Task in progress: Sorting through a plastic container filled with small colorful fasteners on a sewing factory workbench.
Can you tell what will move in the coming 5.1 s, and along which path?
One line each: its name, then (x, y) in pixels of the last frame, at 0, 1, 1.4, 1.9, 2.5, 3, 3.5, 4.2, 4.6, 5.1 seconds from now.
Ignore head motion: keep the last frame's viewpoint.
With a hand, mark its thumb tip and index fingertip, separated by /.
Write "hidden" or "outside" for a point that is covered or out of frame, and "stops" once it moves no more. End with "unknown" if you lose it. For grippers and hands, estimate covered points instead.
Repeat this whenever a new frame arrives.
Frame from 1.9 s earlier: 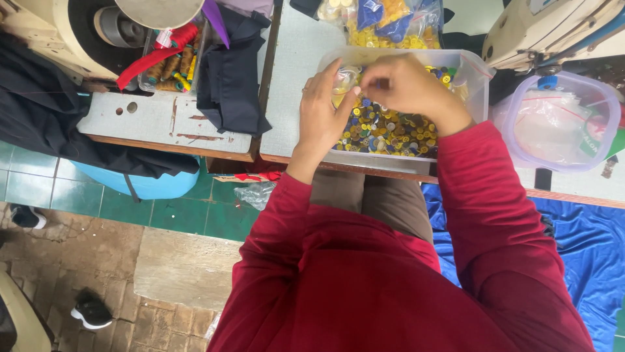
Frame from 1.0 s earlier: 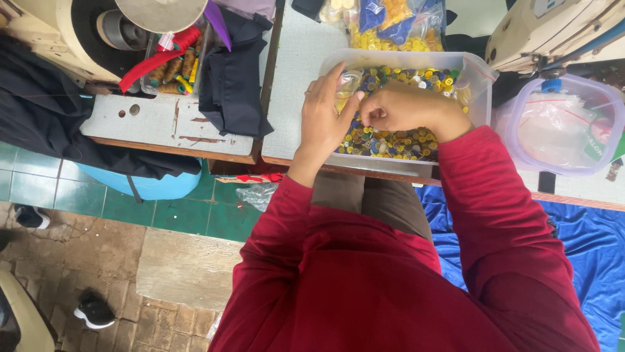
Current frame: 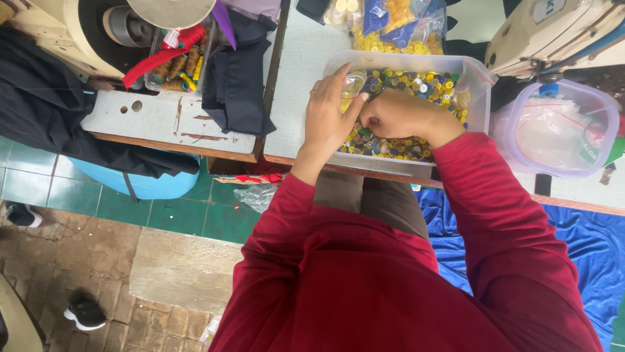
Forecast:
left hand: (364, 95)/(350, 66) (369, 102)/(358, 73) (370, 102)/(358, 72) (371, 102)/(361, 72) (371, 102)/(357, 71) (370, 102)/(357, 70) (370, 102)/(356, 70) (372, 105)/(357, 71) stops
right hand: (374, 126)/(370, 133) (382, 124)/(375, 126) (387, 99)/(382, 104) (457, 87)/(441, 71) (394, 97)/(370, 90) (386, 99)/(381, 97) (394, 93)/(385, 94) (394, 91)/(392, 91) (385, 89)/(383, 95) (387, 86)/(377, 83)

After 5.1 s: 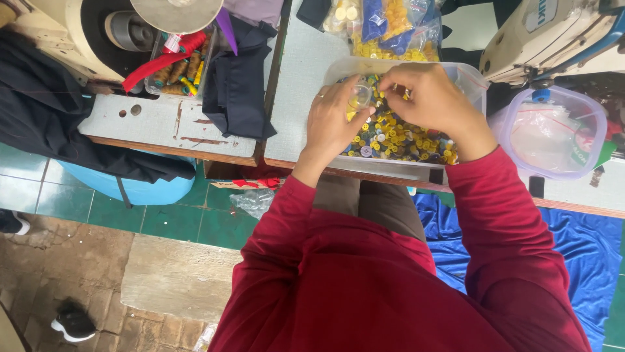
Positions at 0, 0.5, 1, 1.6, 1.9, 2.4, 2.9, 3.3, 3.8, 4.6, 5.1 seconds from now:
small clear plastic jar: (359, 98) (360, 97) (359, 98) (357, 95) (357, 94) (358, 94) (358, 94) (357, 96) (359, 97) (346, 88) (348, 88)
left hand: (374, 110)/(359, 78) (371, 109)/(358, 77) (370, 108)/(358, 76) (368, 104)/(356, 75) (368, 105)/(356, 76) (368, 104)/(357, 76) (368, 104)/(357, 75) (367, 104)/(357, 76) (369, 107)/(359, 77) (357, 92)/(342, 65) (358, 92)/(344, 65)
right hand: (388, 90)/(379, 87) (384, 116)/(378, 117) (377, 83)/(373, 78) (373, 123)/(366, 122) (388, 119)/(380, 117) (382, 127)/(375, 126) (383, 129)/(376, 129) (385, 133)/(377, 133) (381, 84)/(382, 86) (358, 136)/(350, 142) (370, 130)/(356, 134)

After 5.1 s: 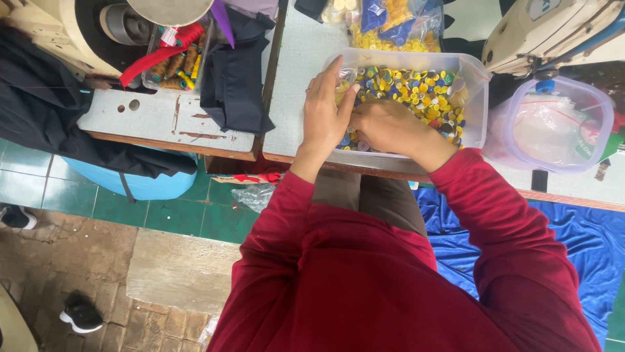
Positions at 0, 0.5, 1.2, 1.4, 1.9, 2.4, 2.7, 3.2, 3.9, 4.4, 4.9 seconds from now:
left hand: (355, 86)/(341, 58) (363, 101)/(355, 65) (364, 96)/(352, 62) (363, 95)/(352, 60) (363, 94)/(350, 63) (363, 96)/(352, 65) (362, 96)/(351, 64) (365, 100)/(351, 64) (363, 96)/(351, 64) (363, 97)/(351, 64) (358, 92)/(346, 62)
right hand: (368, 125)/(354, 129) (374, 83)/(361, 89) (391, 126)/(383, 96) (382, 84)/(378, 63) (408, 79)/(395, 77) (389, 87)/(389, 75) (392, 83)/(388, 81) (357, 82)/(356, 78) (380, 77)/(378, 73) (391, 71)/(385, 68) (372, 64)/(367, 63)

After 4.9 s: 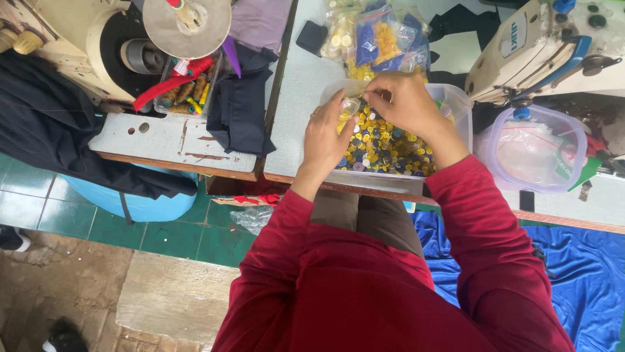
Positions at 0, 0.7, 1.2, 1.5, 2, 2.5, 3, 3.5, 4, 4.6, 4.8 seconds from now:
left hand: (355, 118)/(344, 92) (356, 118)/(345, 91) (360, 121)/(346, 91) (360, 124)/(346, 92) stops
right hand: (366, 93)/(363, 93) (370, 114)/(362, 114) (372, 97)/(366, 97) (359, 104)/(351, 102) (376, 127)/(370, 126) (370, 138)/(359, 133) (370, 128)/(360, 129) (375, 130)/(363, 130) (377, 134)/(370, 134) (377, 95)/(373, 93) (384, 116)/(377, 115)

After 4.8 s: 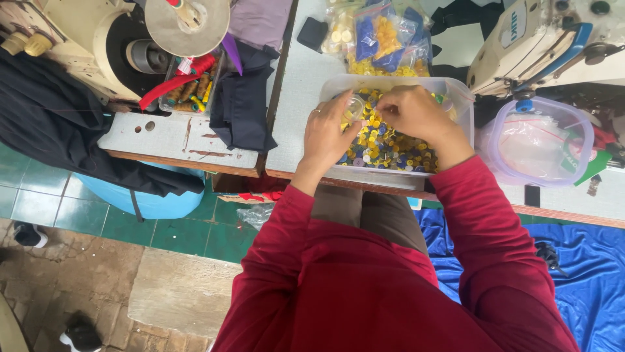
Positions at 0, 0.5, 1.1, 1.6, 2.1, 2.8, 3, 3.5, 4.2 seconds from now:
right hand: (384, 111)/(377, 110) (378, 116)/(374, 115) (379, 126)/(377, 126) (380, 114)/(380, 113) (378, 129)/(376, 128) (377, 117)/(377, 116) (374, 102)/(372, 98) (364, 108)/(352, 110) (373, 105)/(369, 104)

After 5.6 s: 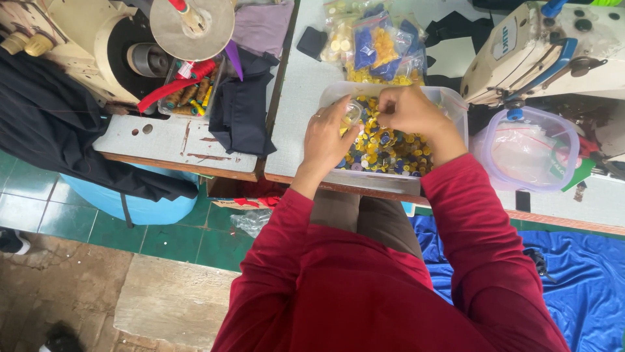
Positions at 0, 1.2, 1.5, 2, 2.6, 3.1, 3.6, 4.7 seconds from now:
right hand: (375, 116)/(376, 112) (366, 131)/(357, 134) (362, 138)/(355, 138) (364, 131)/(361, 131) (370, 123)/(362, 122) (358, 120)/(347, 119) (422, 127)/(409, 111) (411, 108)/(402, 106)

